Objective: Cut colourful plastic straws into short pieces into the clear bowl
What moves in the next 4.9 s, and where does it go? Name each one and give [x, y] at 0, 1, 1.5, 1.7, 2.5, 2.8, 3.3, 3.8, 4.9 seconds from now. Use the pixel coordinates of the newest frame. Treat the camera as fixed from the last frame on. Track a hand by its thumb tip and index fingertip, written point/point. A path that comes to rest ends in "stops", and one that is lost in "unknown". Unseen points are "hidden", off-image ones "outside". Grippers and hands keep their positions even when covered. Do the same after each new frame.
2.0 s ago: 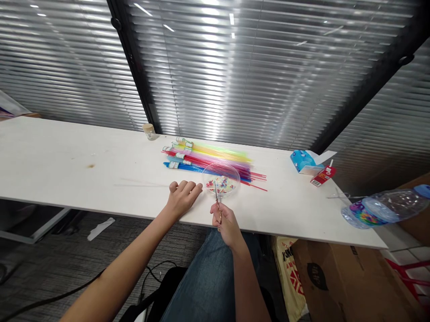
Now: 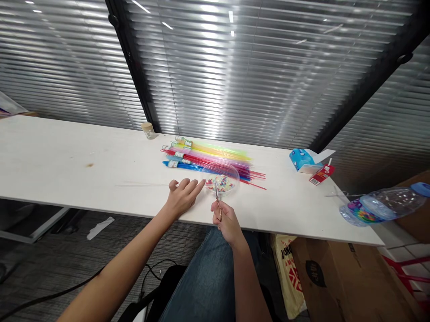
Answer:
small metal scissors: [218, 201] [225, 198] [229, 198] [234, 195] [221, 202] [221, 202] [221, 201] [221, 200] hidden
clear plastic straws: [167, 184] [171, 184] [172, 185] [172, 185] [177, 189] stops
left hand: [194, 188]/[205, 181] [196, 190]/[207, 185] [199, 194]/[210, 193] [202, 192]/[206, 187] [195, 185]/[195, 186] stops
right hand: [213, 202]/[213, 213] [217, 200]/[217, 207] [220, 199]/[221, 206] [224, 197]/[224, 203] [211, 207]/[217, 215] [210, 209]/[217, 215] [213, 204]/[216, 212] [212, 202]/[216, 211] unknown

